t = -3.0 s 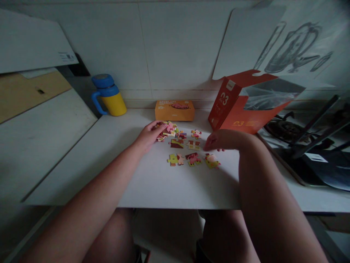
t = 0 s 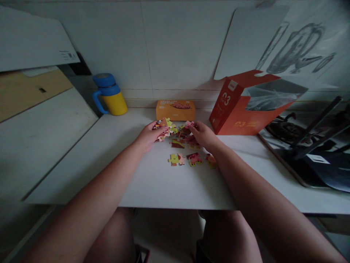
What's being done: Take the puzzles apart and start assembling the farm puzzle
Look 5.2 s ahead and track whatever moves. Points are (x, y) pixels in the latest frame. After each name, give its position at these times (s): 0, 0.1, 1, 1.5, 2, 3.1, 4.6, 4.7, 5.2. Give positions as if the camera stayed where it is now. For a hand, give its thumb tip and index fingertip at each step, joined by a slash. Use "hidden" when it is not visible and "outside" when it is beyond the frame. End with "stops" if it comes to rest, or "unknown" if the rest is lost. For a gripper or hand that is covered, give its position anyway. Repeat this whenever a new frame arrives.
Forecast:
bunch of puzzle pieces: (165, 129) (165, 129) (164, 129) (165, 128) (164, 128) (164, 127) (177, 130) stops
left hand: (170, 126)/(166, 124) (170, 126)/(166, 123) (169, 125)/(165, 122) (169, 125)/(165, 122) (169, 125)/(165, 122) (170, 125)/(166, 122) (175, 123)/(173, 123) (175, 122)/(174, 123) (173, 121)/(175, 121)
right hand: (187, 124)/(188, 127) (185, 126)/(187, 128) (198, 122)/(197, 123) (188, 130)/(189, 127) (186, 132)/(186, 135) (189, 120)/(191, 127) (176, 132)/(178, 126) (173, 136)/(178, 126) (173, 134)/(177, 129)

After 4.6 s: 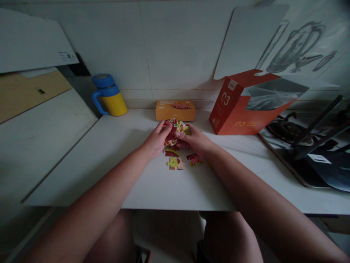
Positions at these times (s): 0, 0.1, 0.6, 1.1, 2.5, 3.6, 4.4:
bunch of puzzle pieces: (177, 131) (178, 129) (177, 128) (179, 127) (184, 129) (182, 131) (184, 130)
teal and red puzzle piece: hidden hidden hidden (170, 122) (172, 126) hidden (160, 136)
left hand: (175, 124)/(173, 124) (175, 122)/(174, 123) (172, 121)/(175, 121) (165, 119)/(166, 123) (174, 131)/(171, 133) (176, 135)/(173, 131) (159, 141)/(156, 141)
right hand: (175, 132)/(177, 127) (173, 137)/(177, 127) (172, 134)/(177, 129) (179, 126)/(179, 126) (176, 131)/(180, 128) (176, 132)/(180, 129) (179, 129)/(182, 128)

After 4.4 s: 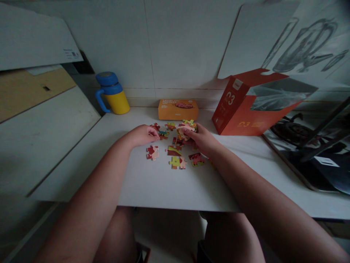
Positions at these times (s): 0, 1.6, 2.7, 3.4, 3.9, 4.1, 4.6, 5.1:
peach and yellow puzzle piece: hidden hidden hidden (180, 134) (178, 134) (178, 133) (166, 126) (151, 130)
left hand: (161, 140)/(159, 140) (142, 119)/(136, 123) (145, 131)/(138, 130) (178, 137)/(174, 139) (174, 133)/(172, 134) (174, 131)/(172, 132) (163, 125)/(162, 123) unknown
right hand: (182, 128)/(185, 128) (180, 132)/(183, 129) (182, 127)/(186, 128) (180, 128)/(183, 129) (184, 125)/(184, 128) (184, 126)/(184, 127) (190, 121)/(192, 123) (188, 123)/(189, 124)

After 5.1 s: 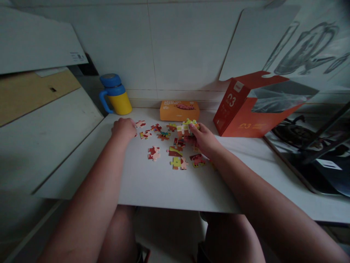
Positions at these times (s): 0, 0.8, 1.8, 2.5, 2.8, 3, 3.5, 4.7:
peach and yellow puzzle piece: (153, 130) (131, 136) stops
yellow and tan puzzle piece: (183, 129) (177, 135) (159, 145) hidden hidden hidden (160, 145) (160, 145)
mint-backed puzzle piece: hidden hidden (184, 131) (181, 136) (180, 137) (180, 137) (170, 132) hidden
right hand: (189, 124)/(190, 126) (183, 127)/(185, 128) (188, 124)/(189, 126) (182, 128)/(183, 129) (180, 131)/(182, 130) (181, 129)/(183, 130) (187, 124)/(188, 128) (179, 134)/(182, 132)

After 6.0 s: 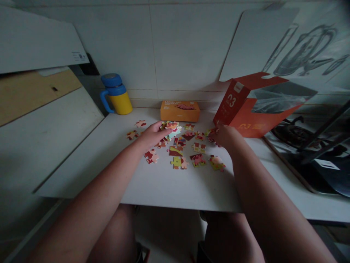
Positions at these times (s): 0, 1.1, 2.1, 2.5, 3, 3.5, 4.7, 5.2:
red puzzle piece with teal back: hidden hidden hidden (195, 138) (191, 148) (191, 148) (196, 143) (190, 146)
lime and pink puzzle piece: hidden hidden hidden hidden (205, 130) (223, 152) stops
left hand: (173, 130)/(171, 128) (180, 140)/(177, 130) (173, 132)/(170, 126) stops
right hand: (210, 133)/(212, 134) (184, 131)/(189, 131) (194, 129)/(195, 133) (190, 139)/(191, 140) (206, 126)/(205, 129) (213, 138)/(215, 139) (197, 146)/(196, 143) (184, 139)/(188, 136)

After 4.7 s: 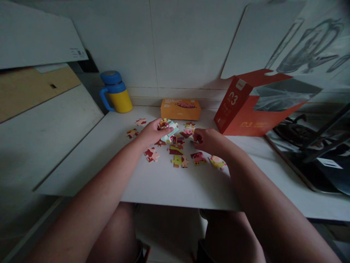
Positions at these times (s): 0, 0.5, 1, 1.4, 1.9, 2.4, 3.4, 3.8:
bunch of puzzle pieces: (168, 128) (170, 130) (168, 129) (166, 128) (167, 127) (168, 127) (160, 119) (159, 120)
red puzzle piece with teal back: (197, 141) (190, 145) stops
pink puzzle piece with mint back: hidden (175, 129) (188, 127) (205, 121) (205, 125) (206, 129) (193, 123) (204, 117)
right hand: (197, 145)/(197, 142) (185, 137)/(189, 135) (188, 125)/(194, 128) (207, 121)/(208, 117) (209, 124)/(208, 123) (208, 128)/(209, 126) (192, 126)/(194, 130) (208, 121)/(209, 120)

